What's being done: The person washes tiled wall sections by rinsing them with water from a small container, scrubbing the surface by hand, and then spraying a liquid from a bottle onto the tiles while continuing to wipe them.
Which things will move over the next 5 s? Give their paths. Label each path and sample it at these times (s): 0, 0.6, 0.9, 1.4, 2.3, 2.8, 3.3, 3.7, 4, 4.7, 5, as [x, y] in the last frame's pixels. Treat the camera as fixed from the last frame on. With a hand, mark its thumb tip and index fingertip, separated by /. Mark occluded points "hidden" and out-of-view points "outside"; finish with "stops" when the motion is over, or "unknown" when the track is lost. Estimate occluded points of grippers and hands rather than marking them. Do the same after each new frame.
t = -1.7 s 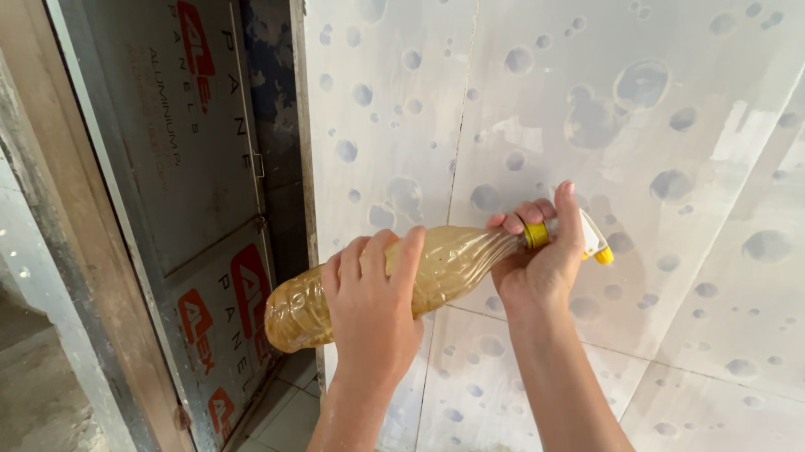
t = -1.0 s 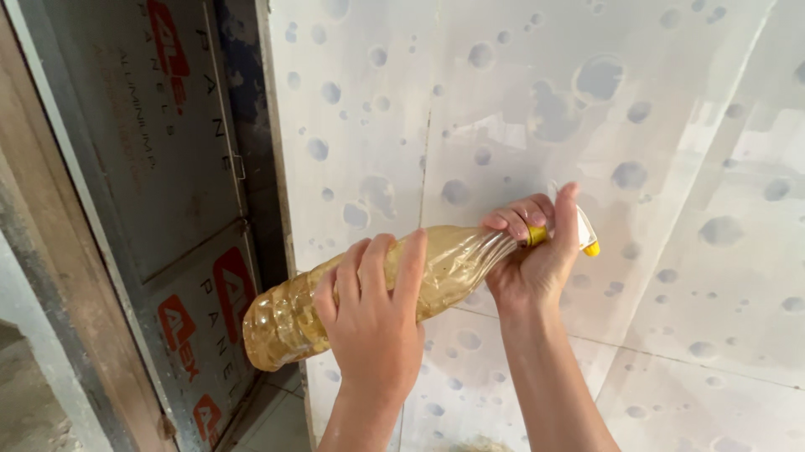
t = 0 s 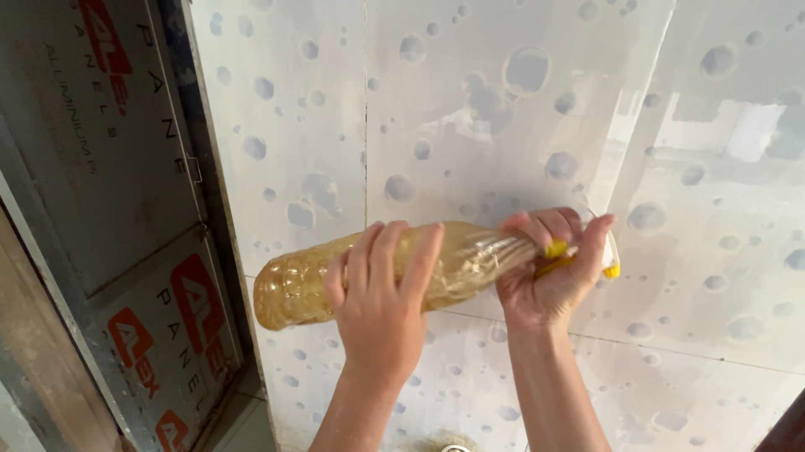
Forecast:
clear spray bottle with yellow-and-white trigger head: [440, 266] [462, 272] [461, 285] [416, 288] [434, 367] [505, 380] outside outside outside outside outside
left hand: [412, 264]/[432, 226] [430, 270]/[456, 232] [427, 282]/[452, 245] [382, 291]/[401, 251] [445, 424]/[441, 329] [534, 436]/[514, 359] outside/[519, 407] [496, 415]/[490, 377] [432, 370]/[428, 355] [363, 379]/[356, 354] [371, 384]/[373, 356]
right hand: [628, 220]/[576, 238] [656, 232]/[598, 248] [651, 249]/[594, 261] [585, 234]/[532, 248] [419, 262]/[430, 258] [489, 285]/[475, 277] [498, 360]/[500, 387] [497, 385]/[508, 396] [460, 389]/[482, 410] [416, 381]/[441, 398] [422, 389]/[446, 402]

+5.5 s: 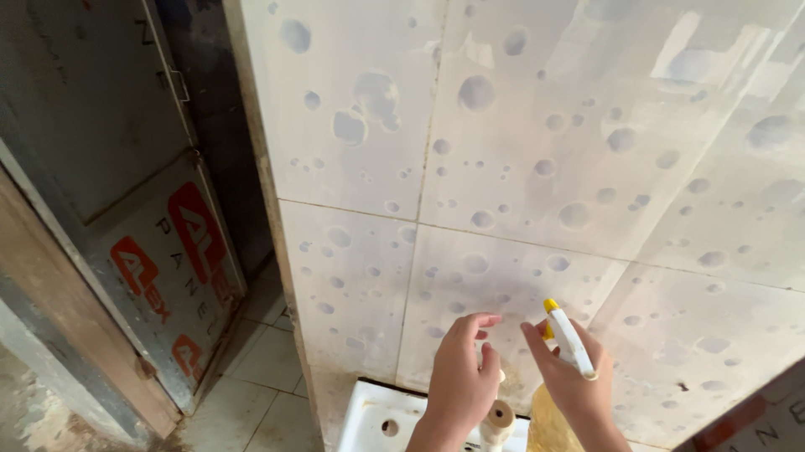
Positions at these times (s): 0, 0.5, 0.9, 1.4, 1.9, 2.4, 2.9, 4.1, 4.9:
clear spray bottle with yellow-and-white trigger head: [555, 404] [600, 425] [602, 434] [612, 437] [610, 447] [602, 448] [585, 448] outside outside
left hand: [487, 348]/[493, 320] [542, 370]/[549, 343] [578, 378]/[583, 344] [643, 419]/[606, 334] [672, 411]/[627, 364] [641, 394]/[602, 366] [612, 387]/[574, 366] [576, 378]/[535, 375] [573, 389]/[525, 380]
right hand: [529, 329]/[541, 335] [585, 352]/[601, 371] [586, 366]/[600, 346] [584, 374]/[597, 360] [582, 391]/[597, 367] [573, 393]/[578, 371] [548, 398]/[552, 379] [530, 411]/[524, 391] [532, 421]/[523, 403]

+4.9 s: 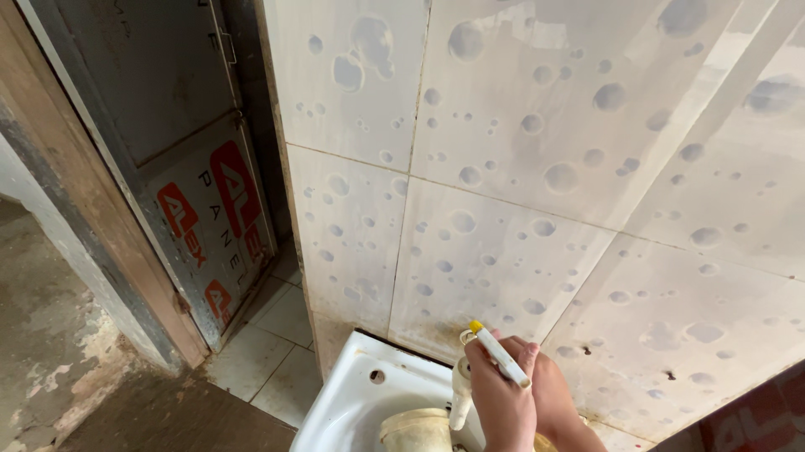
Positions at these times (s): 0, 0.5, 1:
clear spray bottle with yellow-and-white trigger head: [523, 418] [524, 425] [541, 418]
left hand: [534, 344]/[494, 334] [537, 352]/[496, 339] [577, 352]/[534, 331]
right hand: [494, 372]/[490, 355] [497, 376]/[489, 354] [521, 366]/[524, 341]

